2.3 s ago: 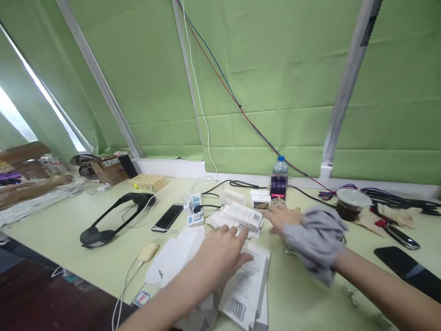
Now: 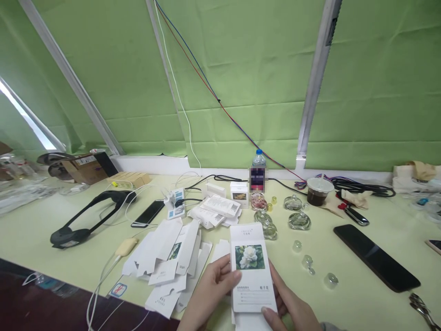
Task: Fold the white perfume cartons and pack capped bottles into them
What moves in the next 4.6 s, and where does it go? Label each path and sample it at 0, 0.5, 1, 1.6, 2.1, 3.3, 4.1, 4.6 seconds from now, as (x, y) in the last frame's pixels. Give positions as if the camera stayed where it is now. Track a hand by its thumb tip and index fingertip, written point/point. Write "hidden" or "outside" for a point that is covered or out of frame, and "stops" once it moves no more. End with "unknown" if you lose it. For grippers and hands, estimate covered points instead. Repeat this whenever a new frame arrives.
white carton with flower picture: (251, 274) (246, 269) (257, 261) (258, 260) (258, 258) (265, 260) (265, 255) (262, 252)
left hand: (244, 268)/(249, 258) (238, 263)/(244, 255) (253, 292)/(233, 240) (254, 311)/(236, 241) (247, 324)/(239, 239) (265, 297)/(253, 260) (247, 264)/(247, 253) (252, 268)/(247, 257)
right hand: (266, 308)/(263, 260) (267, 309)/(260, 265) (278, 293)/(270, 260) (284, 287)/(273, 257) (286, 289)/(276, 254) (288, 289)/(282, 253) (304, 289)/(286, 252) (291, 286)/(283, 257)

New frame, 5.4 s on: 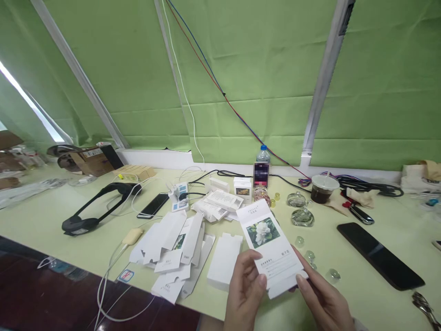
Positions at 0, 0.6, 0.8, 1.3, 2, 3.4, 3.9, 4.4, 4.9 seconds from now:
white carton with flower picture: (270, 246) (269, 248) (269, 248) (273, 251) (275, 252) (273, 254) (275, 253) (281, 265) (283, 267)
left hand: (264, 272)/(262, 259) (279, 295)/(257, 262) (277, 294)/(256, 262) (274, 298)/(261, 261) (268, 299)/(260, 255) (263, 279)/(263, 258) (253, 276)/(253, 242) (257, 276)/(256, 256) (274, 293)/(271, 275)
right hand: (297, 274)/(291, 249) (297, 276)/(292, 251) (296, 278)/(291, 254) (305, 295)/(287, 254) (300, 290)/(287, 267) (297, 283)/(285, 263) (298, 283)/(285, 264) (286, 281)/(282, 255) (284, 284)/(278, 268)

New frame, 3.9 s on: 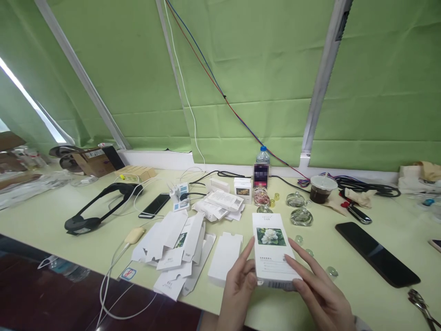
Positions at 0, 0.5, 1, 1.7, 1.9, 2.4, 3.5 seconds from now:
white carton with flower picture: (274, 250) (280, 262) (282, 265) (279, 267) (278, 268) (277, 269) (285, 265)
left hand: (252, 272)/(253, 240) (257, 273)/(255, 253) (273, 289)/(270, 272) (265, 284)/(258, 255) (263, 281)/(256, 253) (261, 281)/(258, 253) (235, 256)/(220, 229)
right hand: (296, 278)/(283, 260) (284, 277)/(281, 253) (283, 280)/(277, 265) (296, 259)/(281, 257) (296, 253)/(279, 251) (295, 255)/(281, 250) (291, 275)/(286, 255)

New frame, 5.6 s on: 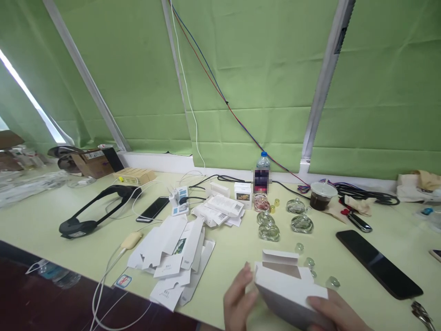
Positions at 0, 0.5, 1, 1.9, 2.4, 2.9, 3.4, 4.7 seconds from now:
white carton with flower picture: (279, 267) (281, 281) (278, 276) (282, 278) (286, 278) (292, 279) stops
plain white cardboard insert: hidden hidden (288, 274) (284, 281) (286, 285) (291, 283) hidden hidden
left hand: (267, 319)/(254, 292) (269, 279)/(269, 252) (269, 283)/(271, 257) (269, 287)/(269, 259) (269, 291)/(273, 275) (276, 292)/(275, 270) (273, 293)/(274, 275) (275, 292)/(274, 269)

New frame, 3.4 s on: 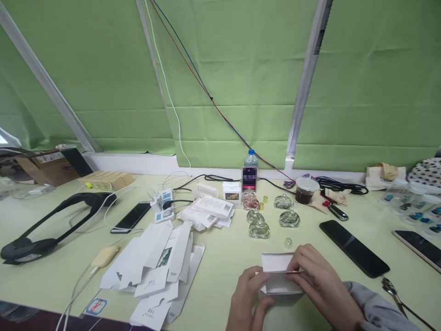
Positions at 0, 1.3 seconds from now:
right hand: (288, 269)/(293, 280) (292, 266)/(286, 266)

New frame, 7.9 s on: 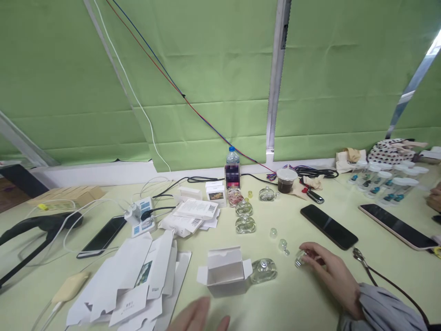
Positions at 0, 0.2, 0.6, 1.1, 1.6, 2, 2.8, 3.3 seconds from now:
round glass perfume bottle: (263, 270) (263, 270) (267, 269) (277, 274) (278, 285) (284, 296) stops
clear perfume cap: (301, 257) (312, 258) (311, 261) (309, 266) (311, 269) (308, 269) hidden hidden
small silver spray nozzle: (298, 263) (298, 265) (300, 263) (300, 261) (298, 265) (294, 267) (284, 270) (283, 272)
right hand: (305, 252)/(303, 250) (315, 251)/(309, 252) (298, 258)/(301, 264) (299, 263)/(302, 267) (294, 266)/(297, 271) (291, 268)/(289, 269) (286, 268)/(278, 267) (285, 268)/(278, 266)

